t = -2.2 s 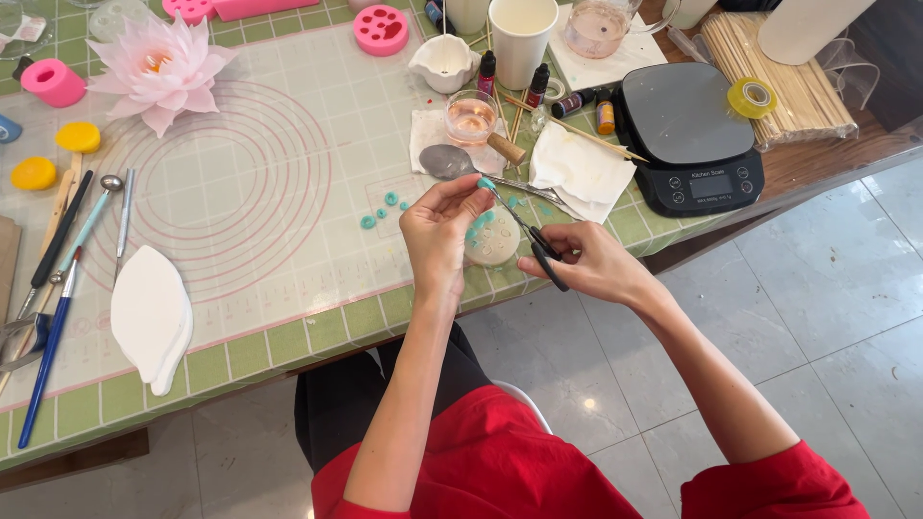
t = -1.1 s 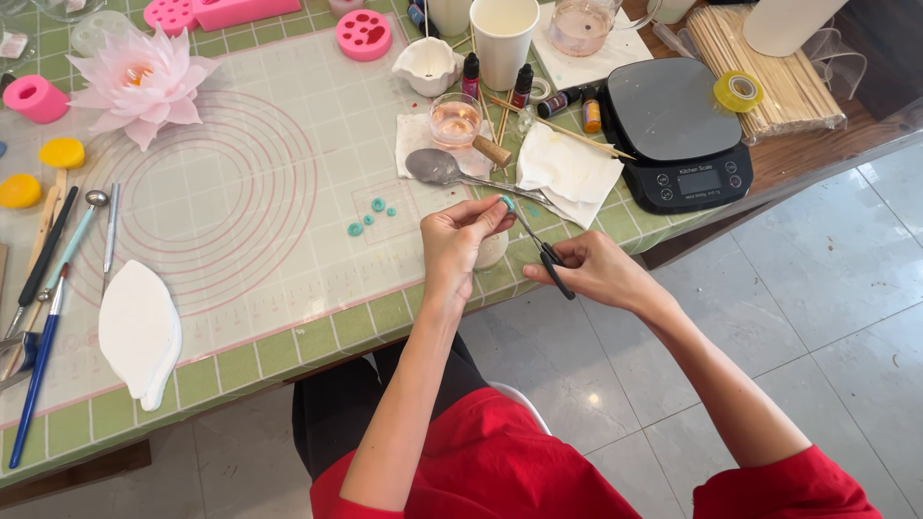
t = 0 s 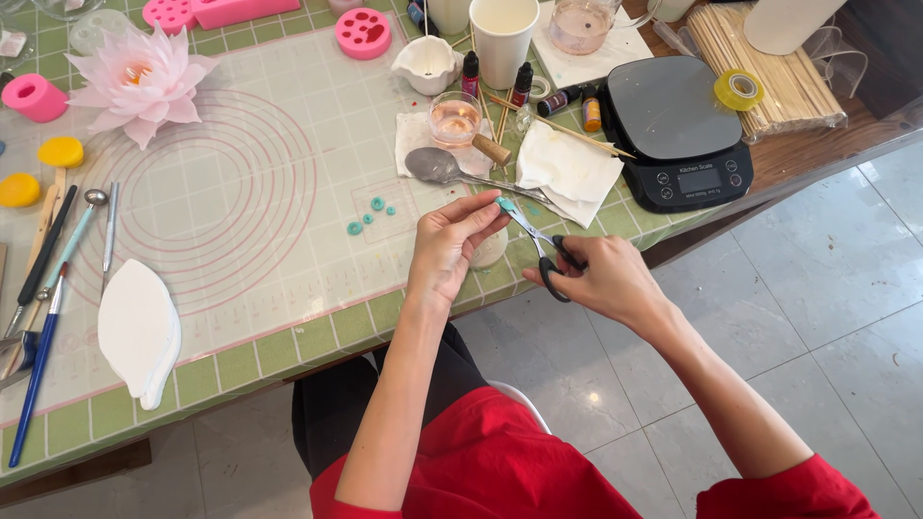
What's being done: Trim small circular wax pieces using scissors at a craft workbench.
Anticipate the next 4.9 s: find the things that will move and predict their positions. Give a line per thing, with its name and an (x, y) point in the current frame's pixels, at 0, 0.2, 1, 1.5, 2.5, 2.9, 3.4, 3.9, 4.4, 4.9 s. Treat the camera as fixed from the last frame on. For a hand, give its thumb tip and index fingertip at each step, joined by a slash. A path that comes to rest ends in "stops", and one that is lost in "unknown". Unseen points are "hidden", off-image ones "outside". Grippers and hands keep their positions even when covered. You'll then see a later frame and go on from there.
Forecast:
black-handled scissors: (542, 247) (541, 244) (540, 245) (541, 244) (517, 246) (519, 247) (523, 242) (535, 239) (541, 212) (526, 211)
small teal wax piece: (505, 205) (506, 203) (500, 210) (497, 207) (482, 197) (479, 198) (483, 197) (491, 208) (330, 227) hidden
left hand: (491, 209)/(496, 193) (492, 209)/(497, 197) (487, 209)/(497, 202) (484, 207)/(493, 199) (477, 206)/(474, 191) (476, 206)/(471, 188) (481, 205)/(476, 190) (496, 213)/(493, 202) (326, 233)/(327, 220) (362, 224)/(357, 220)
right hand: (531, 276)/(578, 279) (529, 272)/(577, 271) (527, 270)/(576, 275) (530, 264)/(578, 276) (499, 272)/(553, 286) (501, 280)/(559, 290) (508, 269)/(559, 281) (515, 258)/(545, 281) (526, 236)/(536, 223) (511, 235)/(519, 221)

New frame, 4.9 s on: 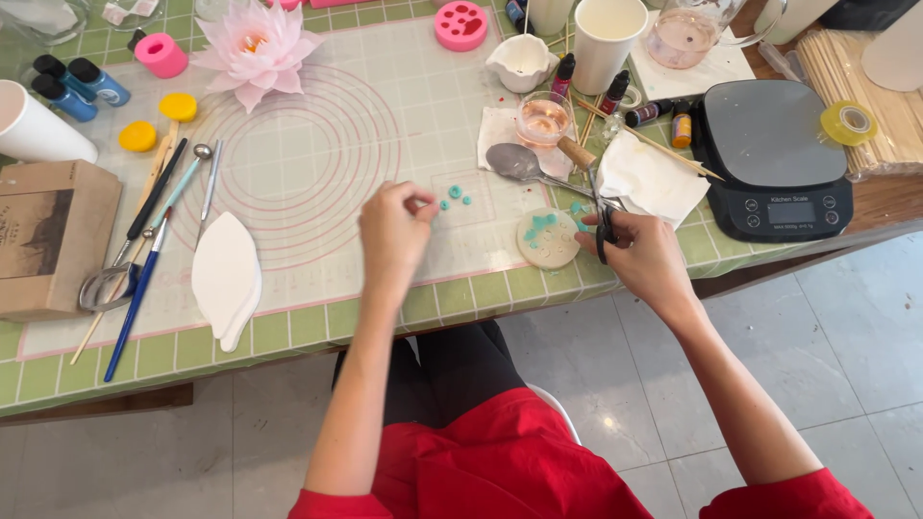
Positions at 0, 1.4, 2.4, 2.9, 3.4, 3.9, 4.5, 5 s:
black-handled scissors: (600, 216) (663, 213) (679, 225) (661, 220) (635, 221) (613, 212) (638, 205) (671, 200)
round translucent silicone mold: (548, 238) (607, 201) (619, 224) (606, 219) (580, 226) (571, 245) stops
small teal wax piece: hidden (587, 187) (597, 210) (579, 213) (532, 198) (547, 215) (600, 203) (629, 200)
left hand: (434, 208)/(430, 203) (577, 215)/(579, 194) (592, 223)/(590, 211) (573, 215)/(574, 207) (531, 205)/(532, 193) (542, 207)/(540, 193) (596, 186)/(594, 182) (618, 205)/(630, 194)
right hand: (581, 238)/(590, 225) (602, 225)/(607, 225) (612, 246)/(610, 234) (604, 238)/(603, 239) (581, 242)/(579, 242) (602, 227)/(620, 234) (608, 212)/(605, 205) (641, 204)/(623, 210)

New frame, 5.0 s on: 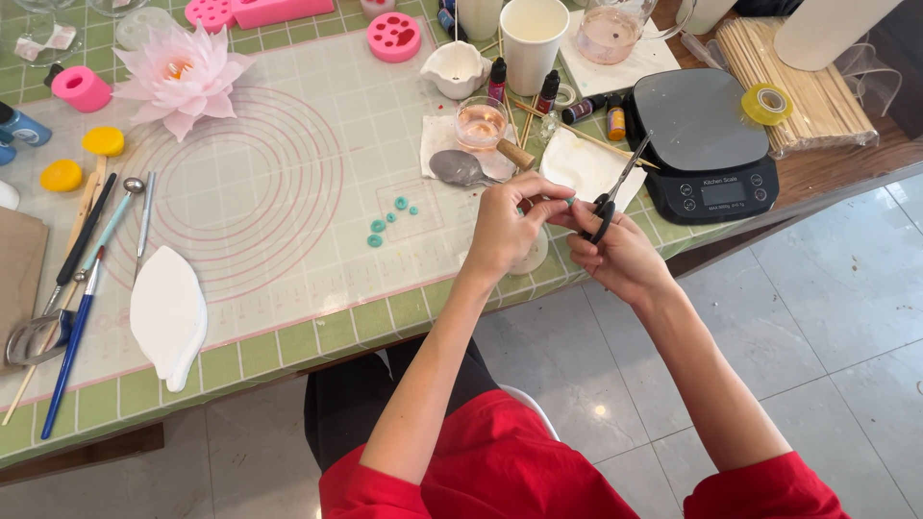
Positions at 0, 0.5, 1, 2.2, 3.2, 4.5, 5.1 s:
black-handled scissors: (611, 198) (579, 221) (550, 232) (581, 227) (550, 225) (581, 203) (553, 212)
round translucent silicone mold: (531, 252) (531, 252) (531, 252) (531, 252) (515, 244) (532, 237) (508, 245)
small teal wax piece: (571, 200) (516, 190) (519, 201) (351, 229) (355, 244) stops
small teal wax piece: hidden (495, 241) (495, 241) (495, 241) (505, 237) (516, 222) (473, 183)
left hand: (561, 207)/(570, 195) (508, 198)/(512, 182) (512, 206)/(516, 194) (362, 235)/(356, 205) (511, 249)/(492, 225) (514, 230)/(513, 217) (466, 184)/(472, 177)
right hand: (584, 204)/(569, 210) (561, 238)/(587, 235) (529, 267)/(583, 272) (556, 246)/(575, 273) (531, 247)/(562, 236) (540, 248)/(526, 204) (515, 248)/(514, 219)

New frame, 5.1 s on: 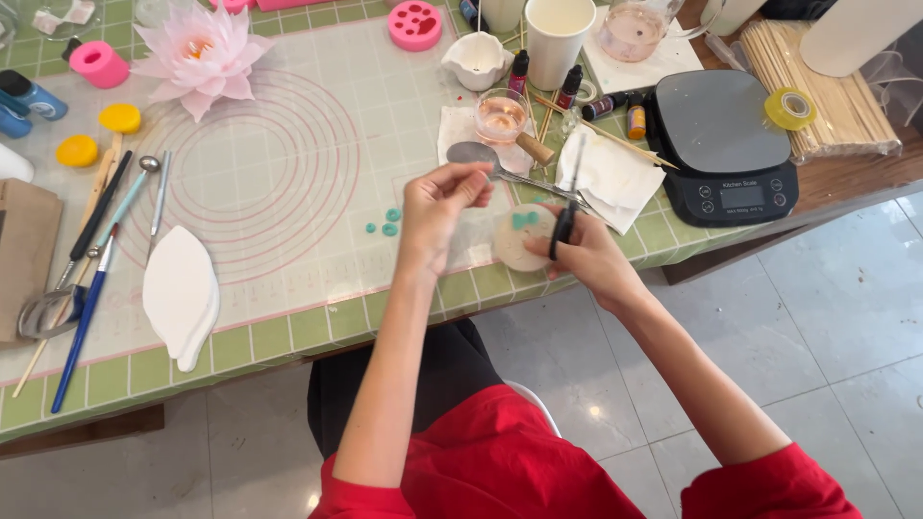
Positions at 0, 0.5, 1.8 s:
black-handled scissors: (570, 206) (568, 200) (544, 224)
small teal wax piece: (490, 173) (491, 181) (508, 176)
left hand: (483, 174)/(489, 167) (480, 181)/(485, 169) (497, 188)/(498, 172)
right hand: (529, 241)/(529, 212) (561, 221)/(568, 222) (539, 264)/(582, 269)

